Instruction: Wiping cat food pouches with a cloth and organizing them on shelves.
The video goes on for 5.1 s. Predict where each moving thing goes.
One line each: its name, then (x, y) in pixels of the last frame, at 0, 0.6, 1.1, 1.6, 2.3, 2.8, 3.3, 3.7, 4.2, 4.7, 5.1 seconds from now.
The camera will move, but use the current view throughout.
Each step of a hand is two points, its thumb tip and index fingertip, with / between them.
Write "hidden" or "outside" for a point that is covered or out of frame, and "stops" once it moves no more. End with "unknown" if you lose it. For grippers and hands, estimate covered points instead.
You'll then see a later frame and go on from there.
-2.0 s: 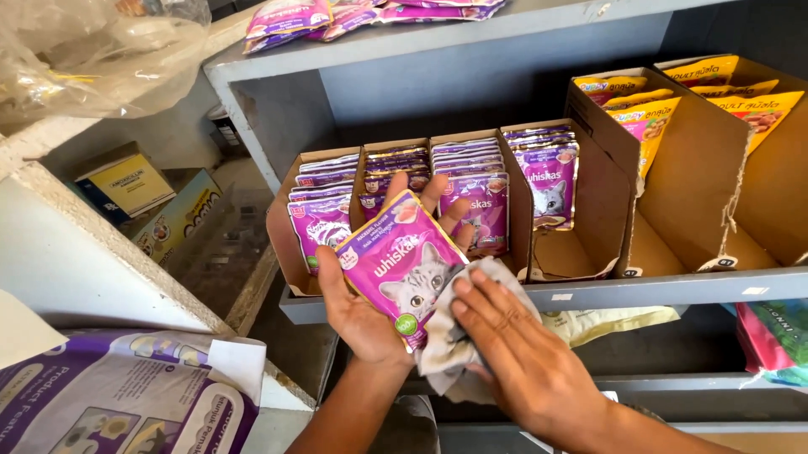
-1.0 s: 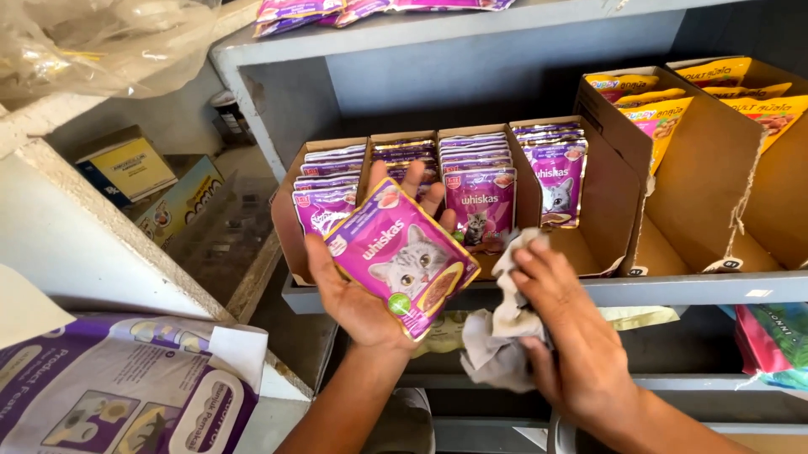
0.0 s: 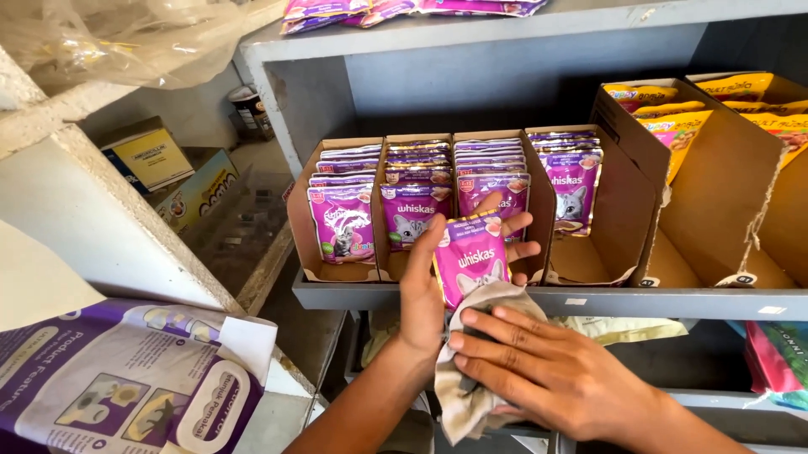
purple Whiskas cat food pouch: (476, 272) (493, 286) (501, 290) (510, 302) (491, 297) (496, 296) (509, 301) (509, 299) (441, 272) (430, 266) (443, 264)
light grey wiping cloth: (486, 359) (494, 360) (507, 337) (482, 337) (497, 317) (478, 334) (480, 352) (486, 333) (477, 362) (468, 352) (477, 338)
left hand: (441, 221)/(507, 197) (467, 240)/(535, 224) (447, 226)/(550, 222) (470, 251)/(561, 219) (433, 240)/(549, 213) (417, 234)/(535, 214) (441, 256)/(555, 222) (425, 255)/(550, 214) (352, 255)/(438, 181) (350, 241)/(412, 182) (368, 246)/(436, 185)
right hand: (486, 405)/(467, 351) (496, 391)/(474, 336) (498, 372)/(481, 310) (464, 378)/(464, 304) (470, 352)/(483, 263) (464, 371)/(463, 288) (461, 390)/(462, 302) (470, 363)/(474, 277) (469, 407)/(463, 328) (466, 393)/(465, 319) (471, 374)/(475, 302)

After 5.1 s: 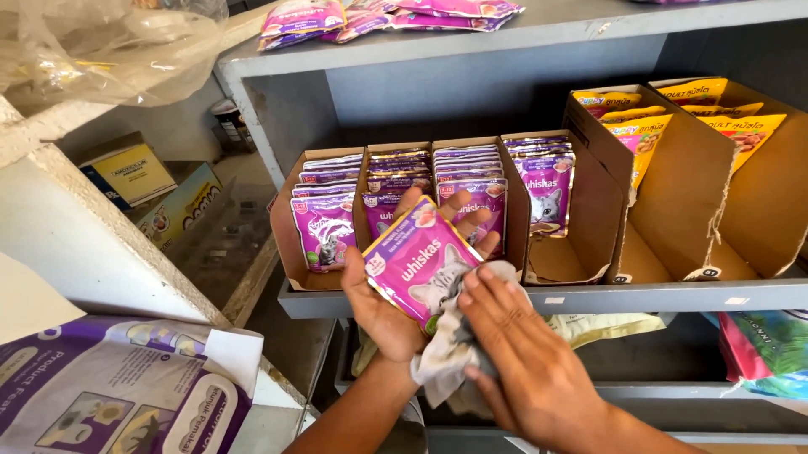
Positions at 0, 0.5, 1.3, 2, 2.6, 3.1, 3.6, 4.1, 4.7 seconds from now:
purple Whiskas cat food pouch: (427, 267) (496, 300) (488, 284) (494, 270) (508, 276) (507, 280) (511, 285) (514, 291) (520, 295)
light grey wiping cloth: (462, 338) (474, 345) (560, 336) (493, 332) (505, 311) (509, 321) (524, 302) (489, 358) (490, 366)
left hand: (353, 251)/(418, 191) (428, 252)/(533, 221) (466, 265)/(503, 240) (415, 250)/(531, 225) (455, 245)/(540, 241) (458, 266)/(517, 254) (458, 270)/(503, 254) (466, 252)/(562, 246) (428, 250)/(537, 222)
right hand: (457, 373)/(459, 302) (465, 375)/(457, 297) (556, 313)/(538, 274) (470, 389)/(465, 308) (478, 377)/(475, 283) (491, 379)/(484, 283) (497, 371)/(492, 274) (475, 415)/(458, 325) (486, 440)/(457, 332)

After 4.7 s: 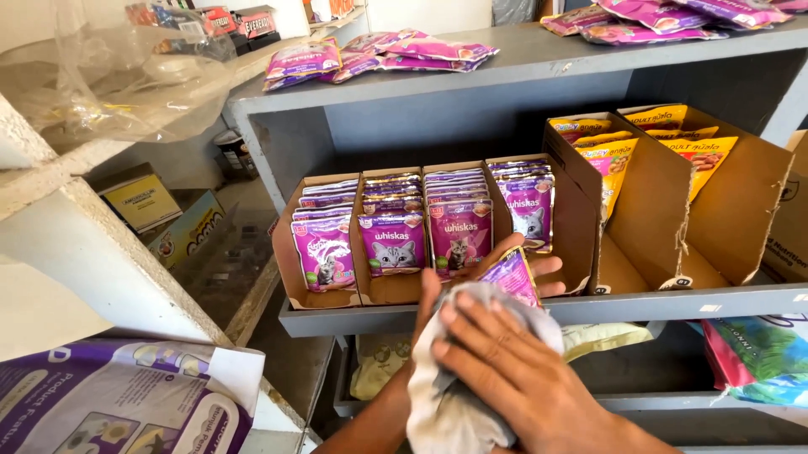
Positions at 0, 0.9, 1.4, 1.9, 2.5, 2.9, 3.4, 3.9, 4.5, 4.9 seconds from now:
purple Whiskas cat food pouch: (501, 303) (481, 300) (473, 293) (465, 285) (431, 272) (435, 284) (494, 294) (469, 292) (479, 295) (473, 296)
light grey wiping cloth: (472, 368) (488, 348) (498, 319) (475, 359) (490, 319) (531, 339) (502, 334) (479, 372) (478, 365) (472, 377)
left hand: (415, 264)/(514, 236) (411, 270)/(516, 240) (399, 271)/(508, 233) (392, 260)/(463, 210) (360, 242)/(441, 197) (411, 276)/(424, 193) (457, 255)/(521, 231) (432, 259)/(520, 235) (434, 263)/(532, 245) (442, 255)/(521, 233)
right hand: (470, 437)/(442, 338) (473, 393)/(462, 305) (476, 384)/(462, 294) (474, 403)/(456, 319) (490, 371)/(475, 293) (528, 303)/(506, 305) (491, 361)/(485, 306) (471, 425)/(441, 340) (477, 419)/(439, 333) (469, 430)/(433, 350)

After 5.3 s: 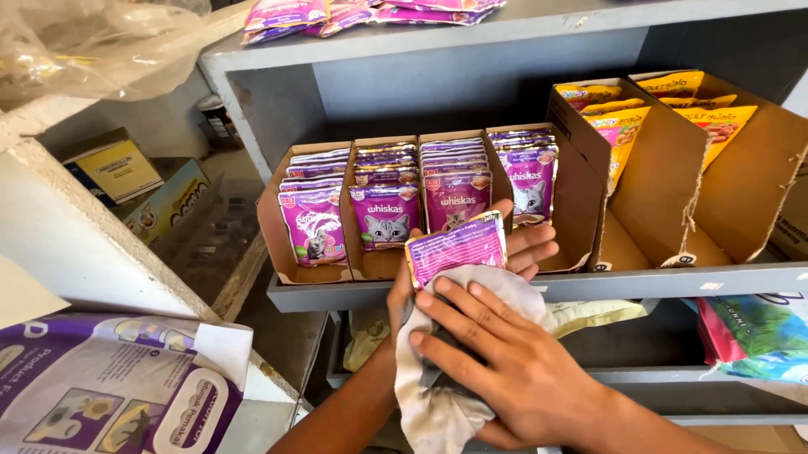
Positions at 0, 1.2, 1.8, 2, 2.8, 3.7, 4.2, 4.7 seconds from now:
purple Whiskas cat food pouch: (460, 272) (455, 283) (446, 279) (439, 280) (442, 270) (453, 262) (464, 269) (467, 270)
light grey wiping cloth: (460, 356) (480, 344) (478, 345) (476, 348) (465, 369) (466, 346) (483, 340) (482, 344)
left hand: (415, 247)/(507, 203) (372, 254)/(499, 193) (363, 254)/(490, 190) (363, 256)/(489, 191) (366, 238)/(489, 191) (392, 230)/(498, 203) (398, 230)/(496, 203) (406, 227)/(504, 207)
right hand: (446, 413)/(421, 329) (484, 388)/(456, 294) (491, 390)/(462, 292) (490, 390)/(460, 292) (475, 429)/(433, 350) (454, 421)/(431, 322) (467, 371)/(470, 322) (466, 383)/(464, 328)

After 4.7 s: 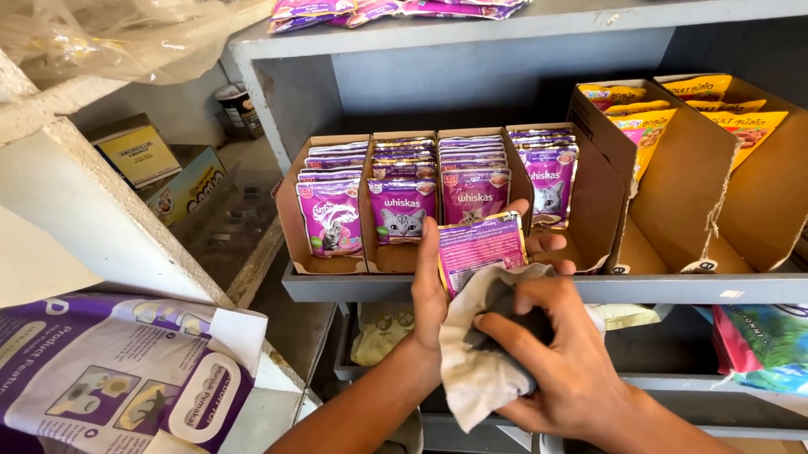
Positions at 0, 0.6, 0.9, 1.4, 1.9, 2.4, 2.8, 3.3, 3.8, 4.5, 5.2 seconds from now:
purple Whiskas cat food pouch: (485, 266) (454, 259) (467, 265) (456, 259) (438, 262) (445, 266) (448, 265) (449, 265) (416, 261) (424, 264) (431, 257)
light grey wiping cloth: (497, 340) (475, 359) (476, 359) (463, 357) (476, 355) (473, 343) (473, 349) (477, 341) (555, 343) (476, 349) (461, 381)
left hand: (425, 221)/(524, 204) (389, 217)/(501, 187) (409, 217)/(511, 194) (377, 236)/(493, 184) (362, 234)/(465, 166) (374, 248)/(475, 172) (369, 248)/(471, 168) (378, 246)/(473, 169) (325, 233)/(414, 156) (339, 238)/(420, 167) (352, 239)/(425, 168)
right hand: (479, 379)/(480, 323) (472, 399)/(442, 330) (479, 405)/(445, 324) (472, 414)/(439, 322) (465, 405)/(463, 304) (468, 396)/(467, 288) (465, 400)/(472, 289) (478, 385)/(479, 282) (558, 353)/(558, 272) (474, 398)/(469, 314) (477, 412)/(451, 342)

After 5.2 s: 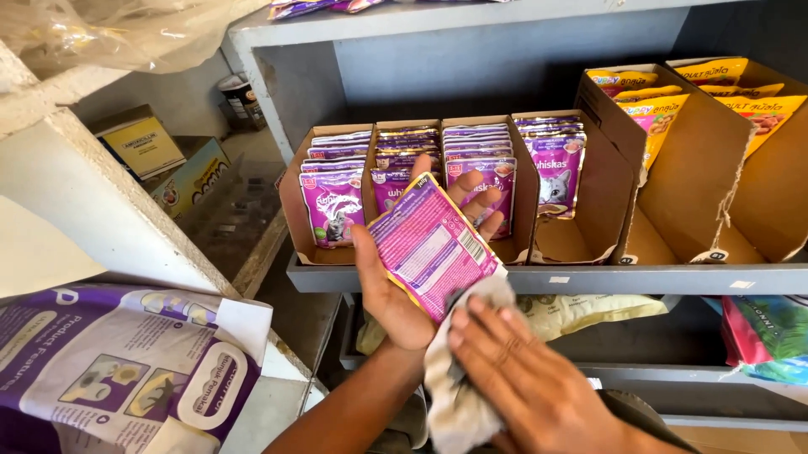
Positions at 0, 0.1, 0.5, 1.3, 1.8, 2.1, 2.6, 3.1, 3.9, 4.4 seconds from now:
purple Whiskas cat food pouch: (434, 247) (434, 246) (482, 274) (506, 270) (514, 262) (496, 244) (518, 260) (489, 231) (510, 253) (559, 175)
light grey wiping cloth: (465, 371) (459, 374) (552, 329) (517, 312) (540, 347) (587, 302) (563, 255) (517, 270) (557, 353) (570, 339)
left hand: (355, 229)/(429, 157) (357, 228)/(428, 156) (406, 221)/(519, 178) (450, 239)/(542, 199) (495, 236)/(489, 178) (469, 226)/(493, 227) (416, 241)/(538, 222) (441, 237)/(490, 208) (475, 271)/(450, 186) (535, 201)/(536, 145)
right hand: (480, 402)/(455, 333) (475, 415)/(440, 351) (504, 370)/(545, 293) (474, 348)/(477, 272) (532, 334)/(524, 270) (586, 271)/(576, 263) (506, 298)/(520, 230) (479, 327)/(478, 262) (539, 306)/(533, 303) (552, 327)/(566, 255)

